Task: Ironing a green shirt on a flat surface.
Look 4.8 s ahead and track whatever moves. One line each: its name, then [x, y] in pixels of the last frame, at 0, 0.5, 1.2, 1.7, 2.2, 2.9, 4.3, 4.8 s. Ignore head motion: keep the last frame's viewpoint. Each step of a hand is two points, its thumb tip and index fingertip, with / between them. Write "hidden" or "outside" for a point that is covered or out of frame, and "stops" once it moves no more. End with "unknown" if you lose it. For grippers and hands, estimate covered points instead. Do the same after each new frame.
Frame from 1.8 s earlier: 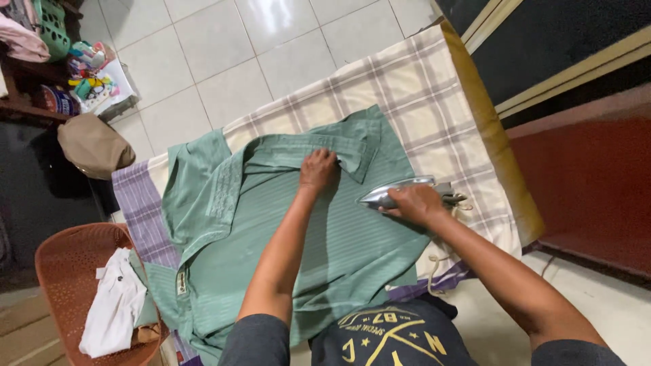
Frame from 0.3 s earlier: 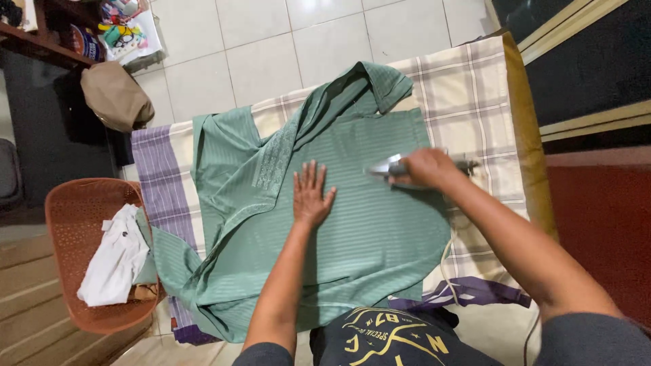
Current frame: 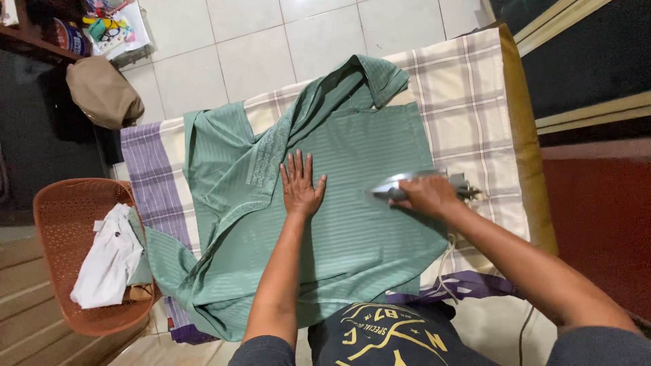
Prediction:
silver and grey clothes iron: [417, 188] [406, 132] [396, 174] [367, 136] [338, 142] [285, 157] [234, 175] [216, 189]
green striped shirt: [305, 203] [305, 203] [305, 203] [299, 190] [297, 189] [307, 197] [299, 188] [304, 197]
left hand: [324, 176]/[308, 154] [324, 177]/[308, 155] [319, 176]/[309, 157] [292, 134]/[274, 112] [292, 179]/[281, 159] [226, 170]/[223, 176] [189, 205]/[200, 202] [188, 219]/[184, 226]
right hand: [391, 205]/[404, 190] [380, 143]/[396, 129] [370, 185]/[387, 174] [343, 149]/[360, 134] [314, 154]/[329, 137] [261, 172]/[275, 153] [191, 183]/[199, 173] [177, 200]/[189, 185]

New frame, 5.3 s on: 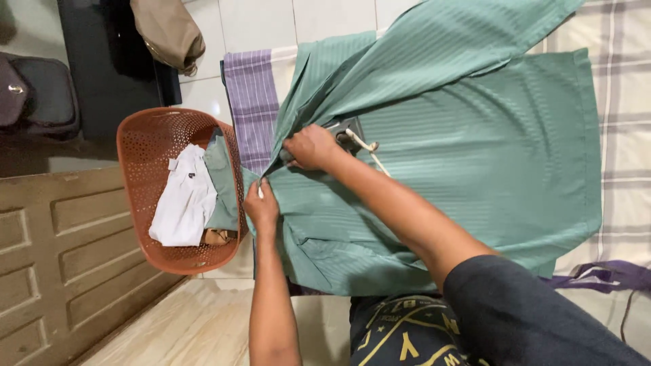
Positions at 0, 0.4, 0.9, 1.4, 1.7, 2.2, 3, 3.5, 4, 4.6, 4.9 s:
silver and grey clothes iron: [323, 141] [332, 145] [433, 138] [398, 145] [343, 156] [330, 160] [352, 180] [461, 186] [381, 194] [513, 195] [494, 190]
green striped shirt: [422, 153] [428, 151] [424, 163] [427, 163] [435, 157] [435, 154] [433, 155] [427, 164] [422, 169] [411, 163] [411, 163]
left hand: [261, 178]/[261, 177] [269, 180]/[267, 190] [299, 165]/[273, 165] [270, 160]/[267, 169] [269, 166]/[267, 173] [277, 192]/[273, 202] [276, 198]/[273, 205] [277, 193]/[272, 201] [281, 193]/[273, 201] [378, 187]/[369, 167] [503, 110]/[497, 103]
right hand: [290, 164]/[297, 147] [297, 170]/[304, 152] [408, 147]/[422, 132] [372, 159]/[388, 143] [307, 169]/[323, 153] [299, 188]/[311, 169] [323, 196]/[332, 182] [429, 198]/[449, 185] [351, 209]/[362, 193] [481, 205]/[500, 193] [461, 207]/[475, 198]

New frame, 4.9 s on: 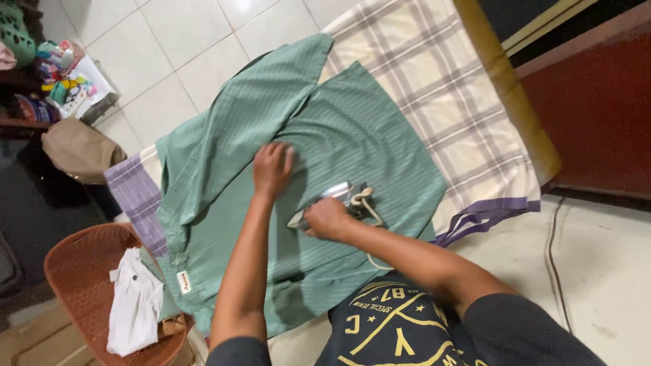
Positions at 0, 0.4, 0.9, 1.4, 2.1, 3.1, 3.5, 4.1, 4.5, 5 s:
silver and grey clothes iron: [328, 207] [360, 188] [366, 187] [395, 176] [399, 146] [362, 97] [368, 101] [380, 117] [375, 139] [374, 154]
green striped shirt: [295, 193] [282, 195] [280, 189] [278, 184] [282, 199] [282, 199] [284, 195] [289, 201] [289, 201] [287, 207]
left hand: [291, 150]/[287, 146] [343, 79]/[339, 68] [354, 57]/[349, 59] [358, 57]/[352, 58] [318, 182]/[316, 173] [292, 147]/[272, 124] [302, 130]/[282, 108] [328, 207]/[310, 180] [351, 271]/[359, 255] [347, 268]/[346, 264]
right hand: [307, 234]/[317, 220] [349, 213]/[349, 204] [350, 211]/[357, 204] [377, 201]/[385, 187] [376, 139]/[399, 133] [343, 84]/[366, 77] [352, 90]/[374, 86] [364, 105]/[387, 100] [353, 150]/[367, 133] [348, 158]/[366, 143]

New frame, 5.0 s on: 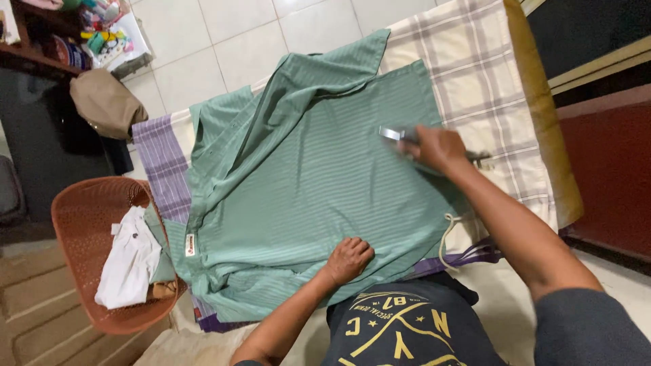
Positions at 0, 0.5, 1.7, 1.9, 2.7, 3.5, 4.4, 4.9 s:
silver and grey clothes iron: [425, 148] [397, 195] [324, 135] [326, 118] [309, 138] [243, 160] [219, 180] [217, 192]
green striped shirt: [320, 185] [316, 184] [298, 178] [306, 179] [315, 187] stops
left hand: [369, 258]/[368, 254] [301, 195]/[290, 177] [259, 158]/[252, 142] [234, 147]/[223, 149] [207, 175]/[202, 181] [194, 174]/[188, 172] [200, 228]/[183, 229] [168, 240]/[171, 242]
right hand: [398, 147]/[418, 137] [375, 215]/[385, 197] [301, 157]/[313, 139] [296, 110]/[316, 101] [275, 130]/[299, 124] [207, 169]/[223, 157] [182, 189]/[196, 175] [182, 211]/[193, 198]

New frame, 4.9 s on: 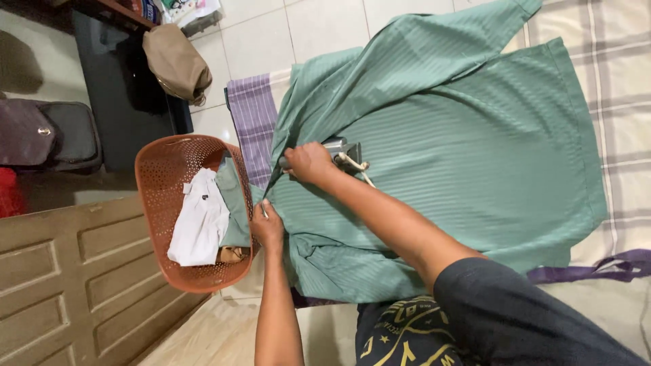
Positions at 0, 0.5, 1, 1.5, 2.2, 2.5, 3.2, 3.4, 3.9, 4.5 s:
silver and grey clothes iron: [321, 158] [404, 141] [438, 162] [427, 201] [536, 184] [484, 184] [559, 152] [555, 149] [572, 88] [573, 70]
green striped shirt: [427, 163] [423, 170] [426, 181] [420, 179] [412, 178] [416, 178] [422, 161] [414, 159] [440, 146] [432, 151]
left hand: [266, 200]/[265, 202] [269, 201]/[268, 208] [284, 196]/[269, 200] [277, 196]/[267, 202] [281, 195]/[270, 203] [280, 192]/[263, 190] [481, 70]/[475, 61] [470, 57]/[467, 59] [491, 42]/[487, 32] [465, 119]/[464, 92]
right hand: [285, 173]/[296, 160] [373, 141]/[390, 129] [407, 167]/[427, 153] [398, 199]/[414, 186] [504, 194]/[523, 179] [451, 197]/[470, 181] [522, 161]/[542, 151] [521, 157]/[542, 148] [538, 85]/[563, 81] [535, 74]/[560, 66]

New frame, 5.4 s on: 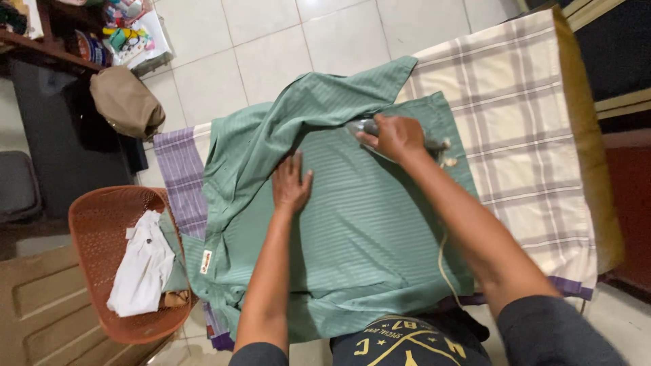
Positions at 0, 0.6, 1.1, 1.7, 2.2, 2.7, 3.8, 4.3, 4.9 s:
silver and grey clothes iron: [392, 138] [359, 148] [324, 163] [427, 187] [419, 203] [317, 231] [323, 240] [421, 229] [416, 215]
green striped shirt: [334, 208] [335, 208] [338, 210] [332, 230] [332, 230] [342, 230] [347, 220] [340, 219] [340, 219]
left hand: [313, 174]/[301, 152] [238, 189]/[225, 183] [246, 195]/[238, 182] [323, 220]/[312, 197] [271, 249]/[251, 231] [226, 270]/[200, 270] [229, 274]/[203, 273] [330, 231]/[320, 213] [351, 226]/[330, 204]
right hand: [358, 137]/[379, 129] [325, 149]/[345, 140] [294, 175]/[314, 161] [406, 170]/[432, 170] [392, 205]/[414, 193] [292, 245]/[307, 231] [297, 250]/[309, 239] [396, 220]/[415, 217] [389, 209]/[407, 204]

